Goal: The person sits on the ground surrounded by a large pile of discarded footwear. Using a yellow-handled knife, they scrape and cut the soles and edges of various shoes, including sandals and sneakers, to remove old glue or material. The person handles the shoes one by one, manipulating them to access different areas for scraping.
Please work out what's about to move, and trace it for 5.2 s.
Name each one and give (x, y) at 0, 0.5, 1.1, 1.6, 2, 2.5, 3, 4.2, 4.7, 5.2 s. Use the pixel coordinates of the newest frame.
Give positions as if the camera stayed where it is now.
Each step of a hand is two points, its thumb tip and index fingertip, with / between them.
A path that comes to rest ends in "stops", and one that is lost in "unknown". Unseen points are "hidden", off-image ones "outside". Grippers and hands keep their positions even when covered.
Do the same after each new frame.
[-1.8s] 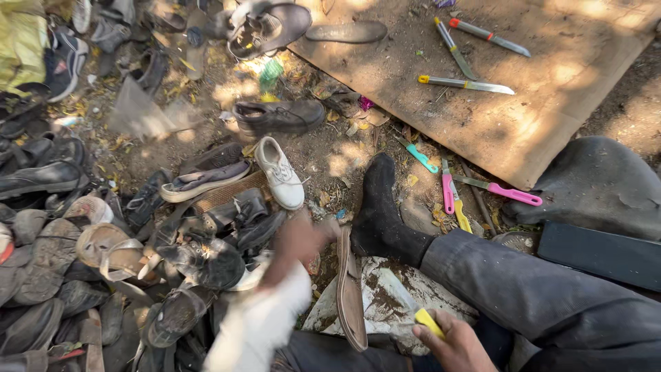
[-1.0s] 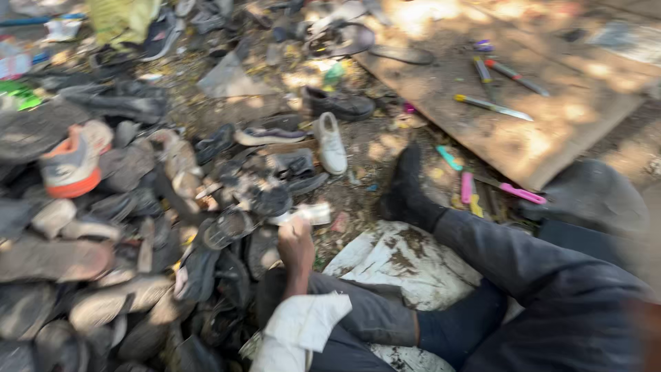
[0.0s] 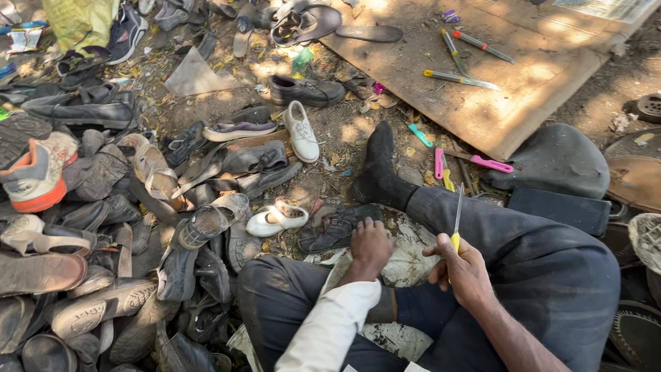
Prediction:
yellow-handled knife: (455, 231) (415, 246) (403, 269) (410, 256) (410, 278) (419, 257) (423, 241) (420, 232) (405, 228) (406, 249)
dusty black strapped shoe: (339, 227) (361, 219) (363, 220) (366, 226) (367, 218) (372, 226) stops
left hand: (393, 239)/(376, 219) (339, 230)/(335, 225) (349, 246)/(336, 229) (364, 256)/(355, 242) (372, 244)/(359, 231) (385, 236)/(365, 226) (379, 221)/(370, 224) (374, 219)/(365, 221) stops
right hand: (445, 237)/(432, 252) (413, 255)/(411, 275) (410, 281)/(407, 302) (419, 264)/(419, 272) (416, 291)/(416, 299) (423, 263)/(430, 267) (426, 245)/(429, 246) (423, 235)/(427, 242) (408, 235)/(410, 239) (404, 248)/(406, 252)

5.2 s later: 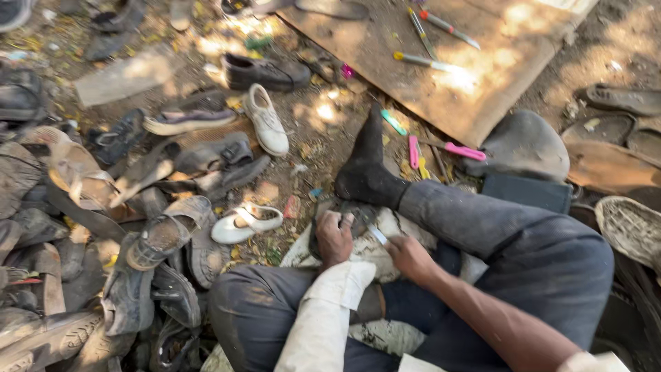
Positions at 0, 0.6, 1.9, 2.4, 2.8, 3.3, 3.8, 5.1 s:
yellow-handled knife: (384, 241) (364, 244) (365, 238) (372, 229) (370, 226) (374, 233) (375, 247) (373, 240)
left hand: (351, 214)/(341, 219) (349, 212)/(340, 220) (348, 254)/(335, 233) (348, 212)/(340, 219) (350, 209)/(343, 217) (352, 206)/(344, 214) (347, 211)/(341, 222) (352, 229)/(343, 221)
right hand: (382, 240)/(384, 243) (364, 247)/(367, 253) (365, 248)/(367, 249) (372, 233)/(371, 231) (370, 230)/(373, 231) (375, 237)/(376, 236) (378, 255)/(378, 253) (375, 247)/(376, 243)

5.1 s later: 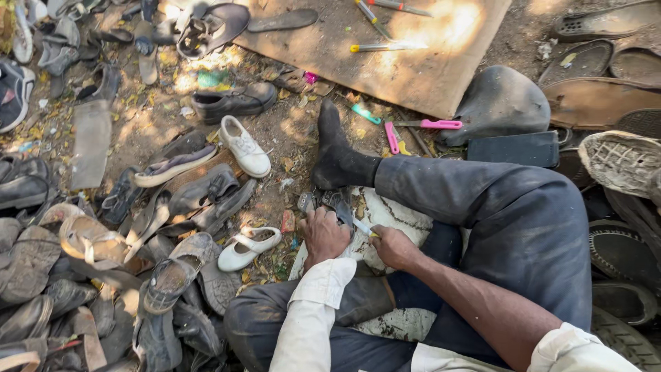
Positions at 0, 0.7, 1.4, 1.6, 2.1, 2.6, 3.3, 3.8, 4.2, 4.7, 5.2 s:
yellow-handled knife: (369, 231) (372, 229) (377, 253) (381, 256) (385, 262) (380, 246) (377, 252) (374, 247) (379, 246) (381, 246) (385, 262)
dusty black strapped shoe: (333, 209) (341, 213) (343, 222) (342, 222) (343, 228) (340, 218) (339, 219) (341, 219) (339, 217) (342, 217) (338, 221)
left hand: (343, 226)/(334, 220) (354, 228)/(345, 226) (348, 235)/(347, 234) (354, 236)/(351, 237) (349, 240)/(348, 236) (360, 236)/(345, 232) (355, 219)/(340, 236) (355, 218)/(340, 230) (356, 216)/(342, 226) (352, 217)/(346, 231) (343, 215)/(340, 233)
right hand: (371, 237)/(373, 233) (373, 236)/(377, 232) (382, 264)/(384, 262) (383, 259)/(387, 258) (387, 267)/(390, 265) (382, 256)/(384, 252) (383, 261)/(384, 253) (376, 259)/(381, 251) (384, 252)/(384, 250) (383, 248)/(383, 240) (388, 272)/(389, 268)

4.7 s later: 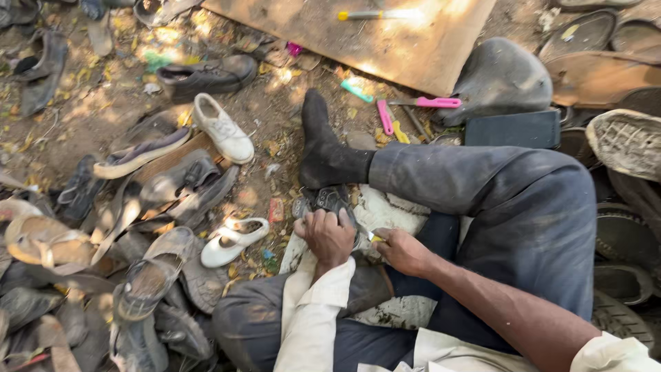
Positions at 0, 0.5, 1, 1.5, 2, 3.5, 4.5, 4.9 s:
yellow-handled knife: (373, 237) (378, 254) (379, 249) (371, 254) (377, 236) (361, 188) (354, 190) (340, 201)
dusty black strapped shoe: (333, 210) (329, 214) (330, 215) (323, 219) (318, 212) (310, 218) (301, 221) (302, 219)
left hand: (343, 210)/(337, 224) (333, 208)/(331, 227) (348, 225)/(338, 230) (353, 231)/(322, 229) (329, 214)/(322, 218) (300, 226)/(298, 221) (324, 238)/(316, 206) (328, 226)/(318, 208)
right hand: (376, 240)/(375, 231) (382, 264)/(382, 259) (381, 255)/(381, 254) (379, 262)/(376, 251) (384, 248)/(383, 235) (367, 202)/(363, 182) (359, 203)/(356, 185) (347, 210)/(343, 196)

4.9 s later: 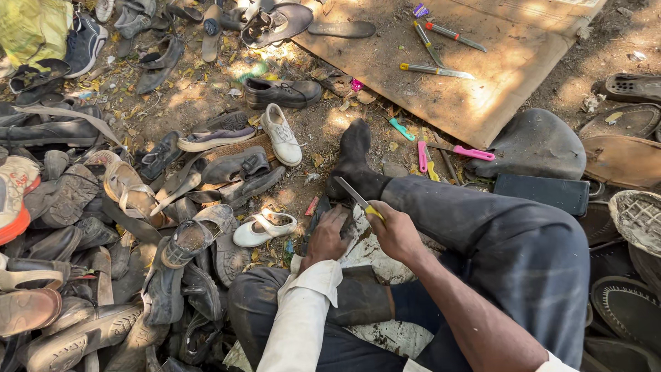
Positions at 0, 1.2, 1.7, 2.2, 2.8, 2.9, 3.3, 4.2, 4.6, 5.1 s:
yellow-handled knife: (366, 207) (351, 228) (347, 246) (351, 244) (364, 259) (365, 260) (378, 273) (365, 279) (359, 275) (357, 275)
dusty black strapped shoe: (328, 219) (324, 215) (323, 217) (329, 214) (343, 226) (343, 228) (358, 231) (359, 236) (358, 237) (358, 229)
left hand: (350, 232)/(345, 213) (328, 212)/(325, 211) (318, 213)/(314, 211) (340, 223)/(328, 229) (338, 213)/(344, 229) (341, 215)/(348, 227) (351, 221)/(352, 214) (338, 217)/(344, 219) (338, 221)/(342, 220) (334, 223)/(324, 189)
right hand: (370, 216)/(370, 204) (352, 234)/(355, 235) (347, 254)/(349, 254) (352, 247)/(355, 250) (367, 266)/(364, 272) (366, 264)/(370, 273) (379, 280)/(382, 280) (359, 283)/(358, 293) (353, 275)/(350, 281) (351, 279)/(356, 280)

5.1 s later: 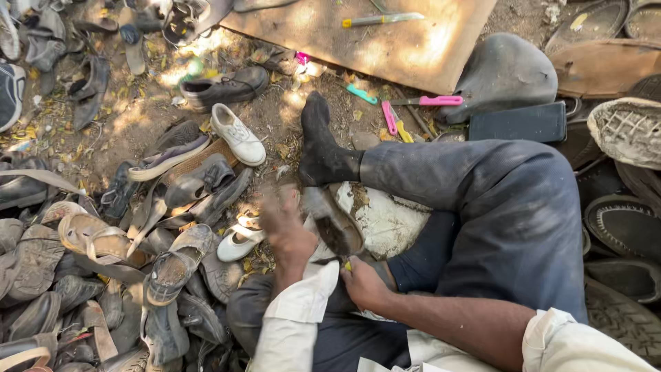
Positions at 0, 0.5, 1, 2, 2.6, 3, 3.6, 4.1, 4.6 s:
yellow-handled knife: (347, 263) (356, 262) (355, 211) (360, 237) (356, 222) (341, 245) (338, 237) (356, 212) (360, 225)
dusty black strapped shoe: (333, 221) (340, 221) (326, 225) (319, 221) (310, 219) (313, 219) (274, 207) (319, 190) (332, 178)
left hand: (309, 219)/(290, 188) (343, 241)/(341, 243) (339, 218)/(331, 213) (327, 206)/(321, 202) (296, 203)/(296, 195) (272, 222)/(262, 224) (289, 238)/(285, 242) (335, 213)/(326, 216) (326, 224)/(324, 210)
right hand: (341, 269)/(347, 268) (357, 266)/(358, 278) (357, 221)/(363, 221) (362, 242)/(368, 245) (358, 225)/(363, 226) (344, 250)/(350, 250) (343, 244)/(345, 241) (361, 222)/(364, 221) (361, 230)/(367, 229)

